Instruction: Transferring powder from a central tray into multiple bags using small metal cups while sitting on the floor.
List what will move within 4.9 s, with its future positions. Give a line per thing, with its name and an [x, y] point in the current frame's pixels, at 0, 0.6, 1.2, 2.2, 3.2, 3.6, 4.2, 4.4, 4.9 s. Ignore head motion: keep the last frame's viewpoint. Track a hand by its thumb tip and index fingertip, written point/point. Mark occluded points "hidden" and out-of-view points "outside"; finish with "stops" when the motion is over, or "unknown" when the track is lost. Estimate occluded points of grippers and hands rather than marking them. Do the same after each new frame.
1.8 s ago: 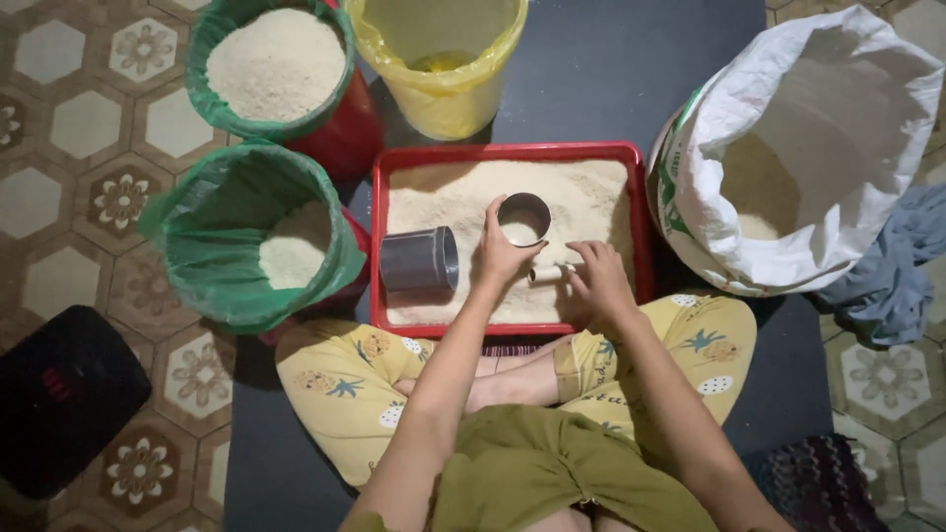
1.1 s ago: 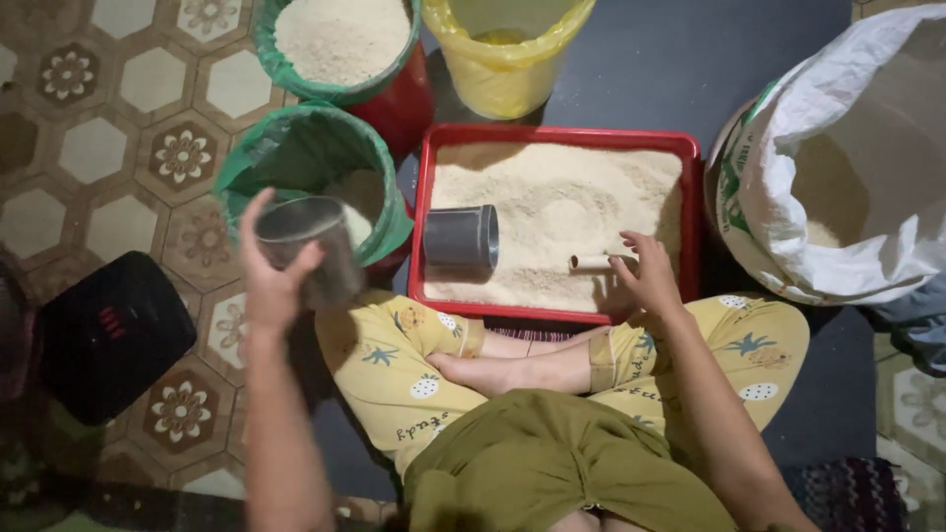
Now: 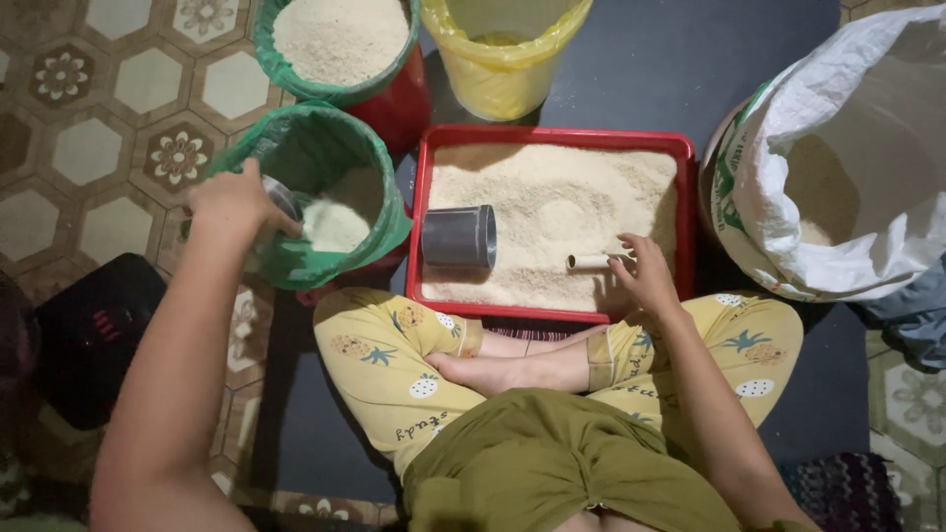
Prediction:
shiny metal cup: [273, 202] [510, 223] [649, 210] [603, 211] [578, 209] stops
dark gray scoop cup: [458, 238] [458, 238] [470, 237] [527, 211] [501, 193] [564, 134] [544, 142] [489, 204] [471, 229]
white tube: [603, 263] [603, 263] [603, 263] [603, 263] [603, 263] [605, 262] [606, 266] [602, 263] [591, 182]
left hand: [295, 229]/[245, 171] [541, 239]/[505, 166] [508, 241]/[447, 207] [530, 201]/[479, 187] [520, 202]/[457, 161] [580, 183]/[569, 98] [572, 176]/[535, 104] [513, 218]/[462, 176] [501, 241]/[456, 210]
right hand: [610, 263]/[618, 237] [554, 271]/[565, 220] [660, 225]/[659, 225] [611, 226]/[609, 227] [591, 241]/[604, 222] [595, 281]/[604, 253] [599, 276]/[600, 259] [593, 272]/[591, 256] [566, 187]/[565, 174]

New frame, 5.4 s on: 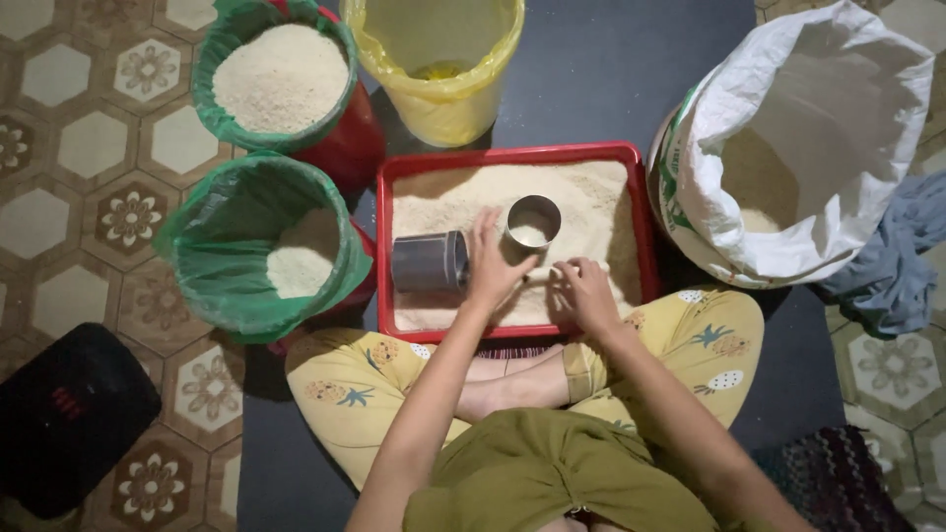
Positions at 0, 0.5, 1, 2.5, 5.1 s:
shiny metal cup: [532, 226] [519, 220] [247, 328] [401, 200] [520, 211]
left hand: [540, 260]/[502, 207] [549, 238]/[497, 190] [290, 331]/[172, 315] [424, 238]/[394, 146] [542, 229]/[507, 185]
right hand: [556, 288]/[553, 262] [562, 280]/[567, 259] [562, 285]/[567, 262] [569, 276]/[578, 254] unknown

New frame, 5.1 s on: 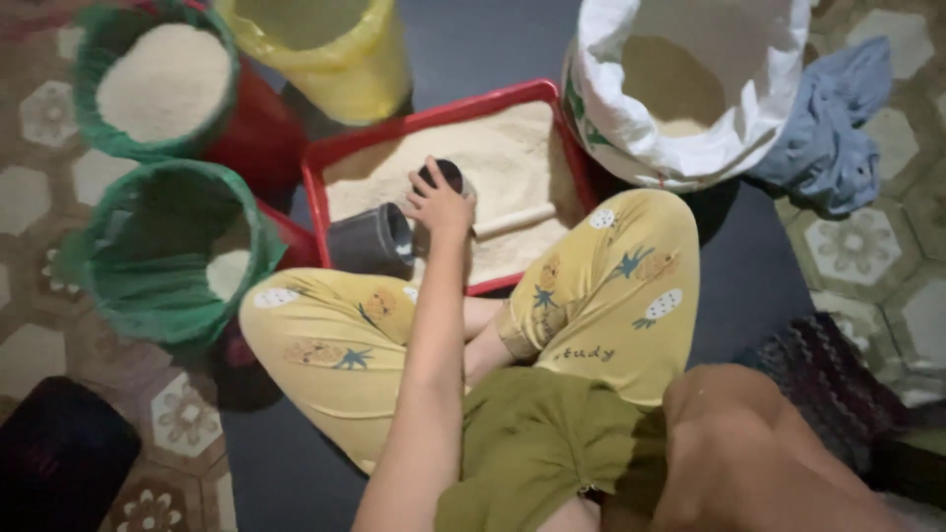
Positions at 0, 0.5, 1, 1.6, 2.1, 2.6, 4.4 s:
blue cloth: [831, 133] [831, 133] [831, 133] [831, 133] [831, 133] [831, 133] [879, 320]
left hand: [472, 196]/[427, 157] [475, 207]/[434, 164] [473, 209]/[433, 166] [472, 209]/[429, 165] [470, 209]/[427, 167] [467, 204]/[423, 161] [470, 216]/[427, 170]

